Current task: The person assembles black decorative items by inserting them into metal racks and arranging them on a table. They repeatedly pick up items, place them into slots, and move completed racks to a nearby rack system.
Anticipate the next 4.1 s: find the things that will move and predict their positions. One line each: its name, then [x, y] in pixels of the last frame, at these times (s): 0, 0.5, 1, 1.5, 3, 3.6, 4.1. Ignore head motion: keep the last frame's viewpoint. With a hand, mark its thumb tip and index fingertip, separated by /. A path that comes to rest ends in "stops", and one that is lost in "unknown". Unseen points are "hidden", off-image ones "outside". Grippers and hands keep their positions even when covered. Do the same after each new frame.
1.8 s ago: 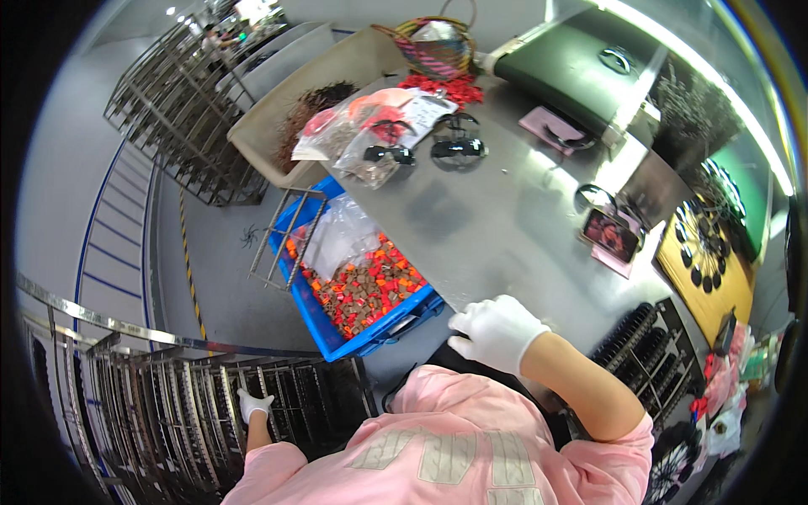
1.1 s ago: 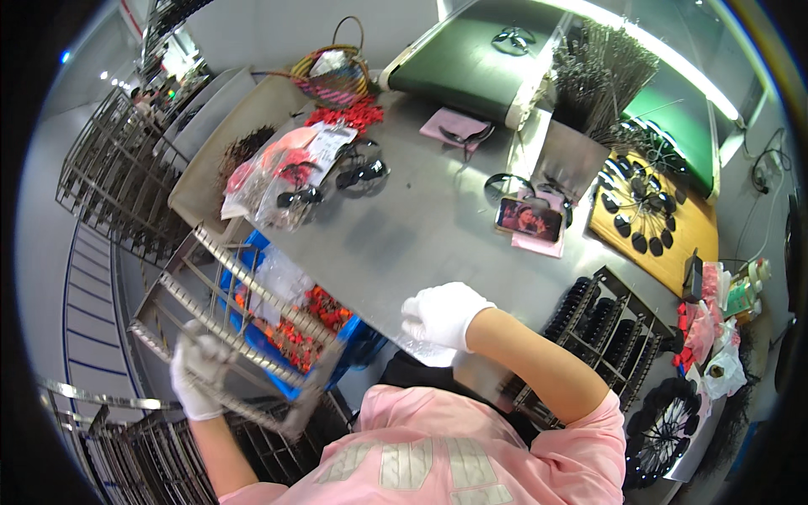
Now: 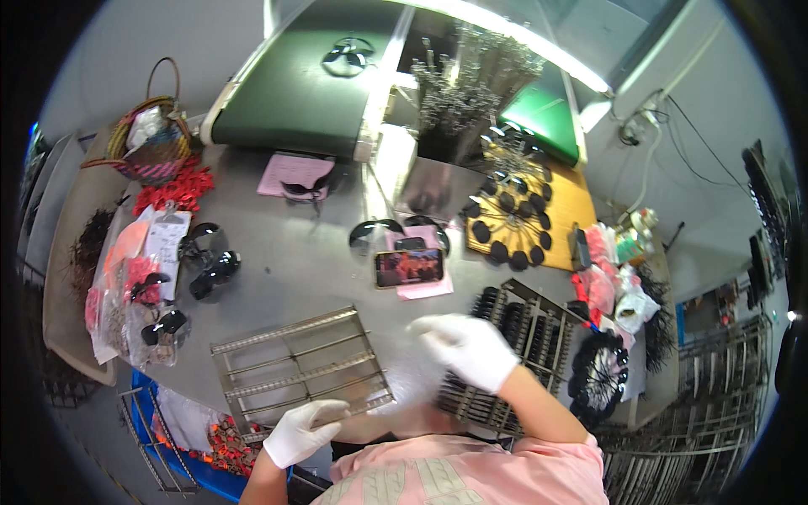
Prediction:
small slotted metal rack: [300, 371] [335, 393] stops
metal rack full of black lenses: [518, 353] [510, 359] [503, 364] [497, 345] [754, 142] [742, 87] hidden
left hand: [340, 428]/[344, 408] [475, 445]/[485, 431] [471, 442]/[477, 428] [483, 434]/[490, 427] unknown
right hand: [428, 341]/[421, 324] [583, 328]/[584, 325] [577, 318]/[573, 318] [531, 379]/[538, 378] [495, 388]/[493, 377] [494, 395]/[491, 387] [494, 395]/[494, 390]

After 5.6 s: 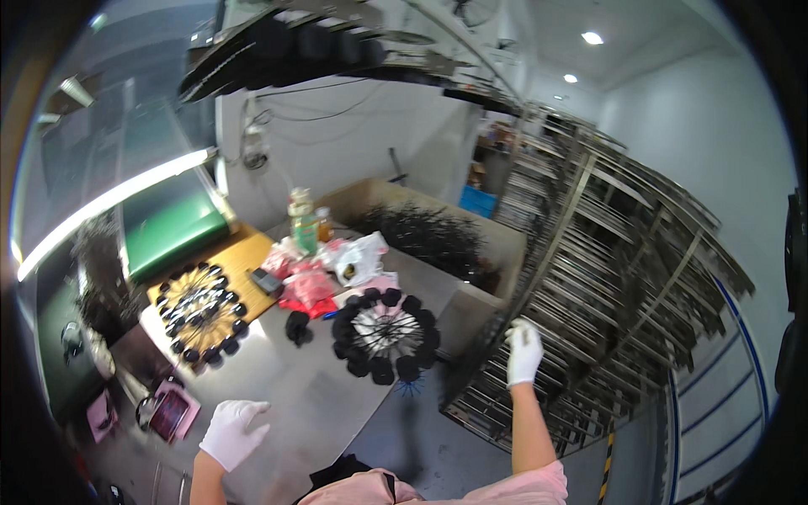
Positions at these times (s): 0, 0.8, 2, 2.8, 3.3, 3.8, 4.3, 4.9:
slotted metal rack with end plate: hidden hidden [577, 324] [586, 322] [552, 381] [325, 418] [299, 428] [308, 441]
left hand: [264, 431]/[262, 409] [252, 440]/[250, 422] [253, 460]/[253, 443] [261, 455]/[263, 438] [280, 452]/[284, 435] [249, 466]/[260, 439] [238, 480]/[240, 479] [122, 451]/[100, 443]
right hand: [518, 329]/[514, 324] [576, 310]/[585, 304] [564, 344]/[569, 345] [594, 332]/[605, 329] [528, 390]/[552, 393] [306, 372]/[316, 361] [249, 412]/[262, 402] [256, 416]/[265, 407]

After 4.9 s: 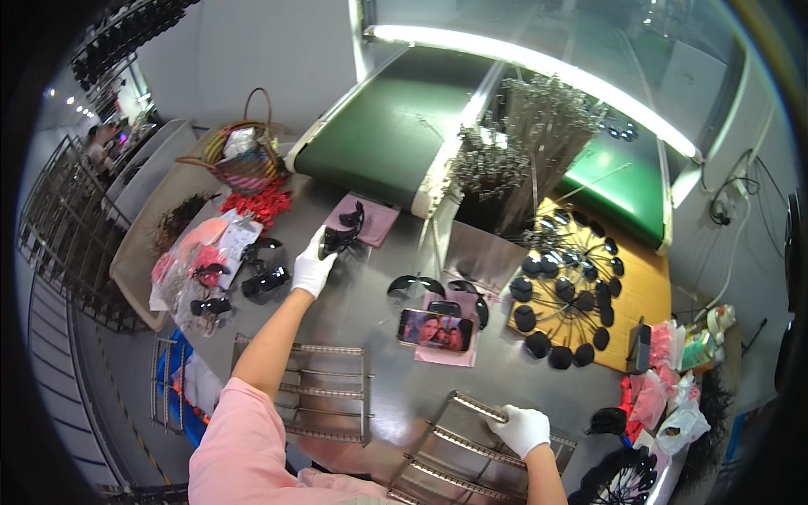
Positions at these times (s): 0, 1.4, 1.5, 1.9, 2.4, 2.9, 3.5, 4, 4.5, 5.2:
curved black sunglass lenses: [341, 236] [261, 259] stops
black spoked lens holder wheel: [574, 250] [578, 253] [583, 256] [534, 432] [507, 466] [557, 445] [443, 382] [432, 385] [436, 446] [435, 467]
black spoked lens holder wheel: [562, 309] [562, 309] [562, 309] [562, 309] [562, 309] [562, 309] [562, 309] [564, 321] [445, 464] outside
left hand: [334, 256]/[319, 225] [237, 300]/[243, 293] [246, 300]/[251, 292] [493, 428]/[500, 388] [519, 488]/[551, 441] [498, 463]/[528, 410] [437, 409]/[456, 365] [429, 390]/[442, 382] [431, 457]/[469, 410] outside/[480, 454]
right hand: [487, 419]/[500, 417] [588, 270]/[589, 274] [591, 271]/[593, 276] [562, 435]/[563, 433] [519, 492]/[553, 450] [529, 445]/[526, 430] [587, 292]/[585, 296] [582, 312]/[582, 314] [480, 474]/[484, 465] [464, 481]/[463, 476]

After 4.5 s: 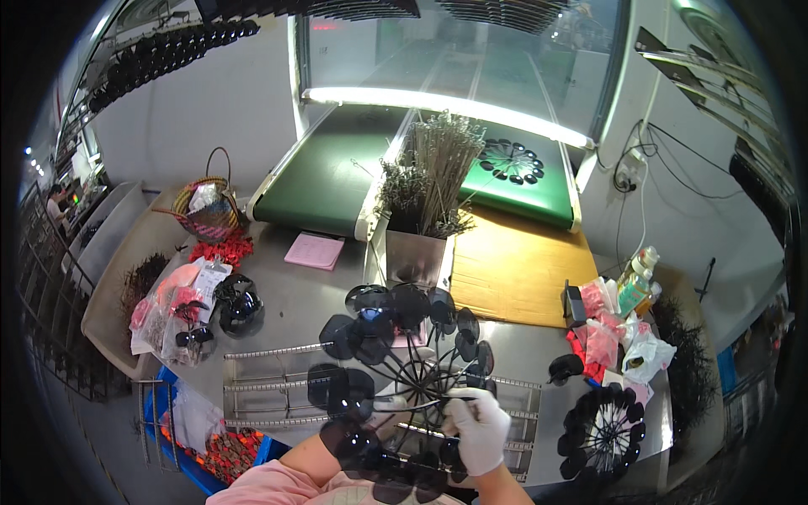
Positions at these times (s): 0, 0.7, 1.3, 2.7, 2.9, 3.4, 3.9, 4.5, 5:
black spoked lens holder wheel: [412, 394] [416, 411] [414, 423] [512, 428] [489, 391] [526, 408] [549, 423] [527, 385] [518, 387]
black spoked lens holder wheel: [418, 383] [419, 413] [419, 429] [500, 438] [475, 400] [512, 420] [542, 435] [523, 395] [513, 399]
left hand: [409, 396]/[430, 366] [424, 444]/[449, 390] [416, 459]/[455, 396] [487, 433]/[505, 439] [478, 411]/[511, 399] [507, 432]/[540, 399] [521, 454]/[559, 412] [529, 430]/[536, 371] [537, 425]/[527, 368]
right hand: [453, 402]/[454, 394] [442, 408]/[440, 405] [436, 424]/[438, 419] [427, 469]/[418, 455] [451, 452]/[461, 438] [446, 456]/[447, 432] [462, 437]/[466, 418] [468, 425]/[479, 402] [483, 405]/[484, 393]

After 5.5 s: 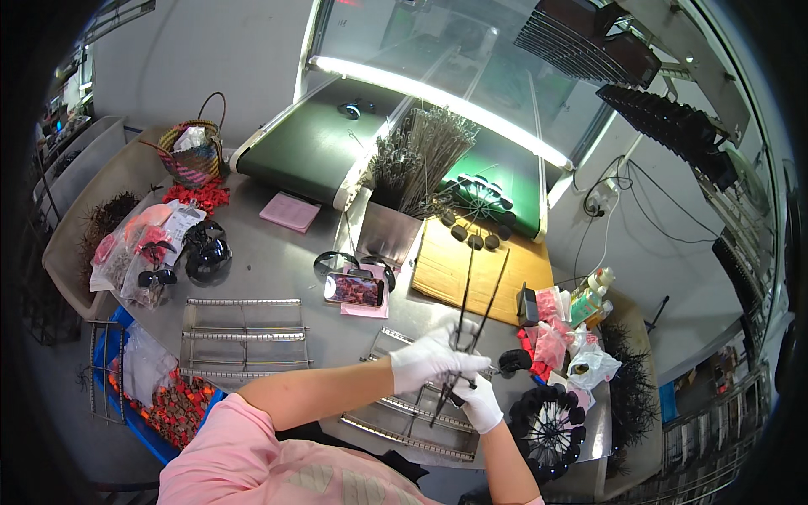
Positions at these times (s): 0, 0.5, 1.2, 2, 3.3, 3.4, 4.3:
black spoked lens holder wheel: [457, 341] [523, 367] [493, 378] [458, 363] [442, 368] [442, 365] [456, 373]
black spoked lens holder wheel: [473, 346] [530, 366] [499, 376] [464, 364] [448, 369] [448, 366] [462, 373]
stack of black lenses: [460, 393] [466, 426] [440, 452] [436, 430] [406, 415] [411, 415] [392, 424]
left hand: [482, 361]/[480, 337] [486, 367]/[521, 380] [465, 382]/[542, 398] [454, 357]/[492, 368] [430, 359]/[477, 390] [430, 355]/[478, 383] [442, 362]/[504, 365]
right hand: [448, 384]/[448, 368] [470, 428]/[441, 419] [454, 451]/[409, 451] [420, 444]/[415, 429] [390, 425]/[390, 420] [397, 427]/[401, 420] [397, 414]/[364, 401]

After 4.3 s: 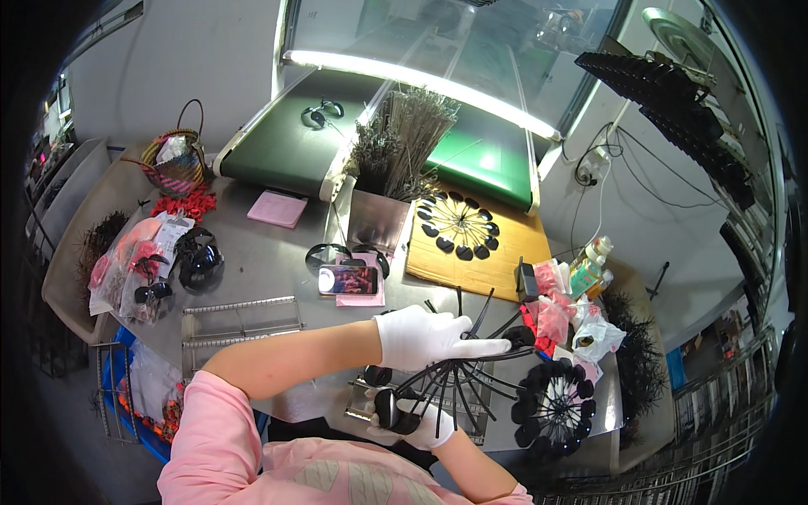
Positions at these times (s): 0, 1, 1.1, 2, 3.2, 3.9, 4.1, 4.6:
black spoked lens holder wheel: [454, 357] [451, 312] [463, 342] [666, 275] hidden hidden hidden hidden
black spoked lens holder wheel: [461, 357] [459, 312] [470, 343] [671, 280] hidden hidden hidden hidden
stack of black lenses: [396, 414] [408, 391] [404, 398] [499, 394] [408, 314] [383, 315] [382, 313] [391, 324]
stack of black lenses: hidden hidden hidden hidden [378, 381] [398, 409] stops
left hand: [440, 347]/[503, 345] [441, 339]/[449, 256] [445, 358]/[471, 286] [539, 360]/[549, 318] [395, 389]/[403, 408] [393, 409]/[400, 389] stops
right hand: [400, 403]/[367, 393] [411, 379]/[398, 361] [403, 379]/[387, 363] [475, 392]/[502, 366] [402, 321]/[413, 298] [378, 332]/[374, 312] [377, 326]/[374, 306] [388, 339]/[390, 312]

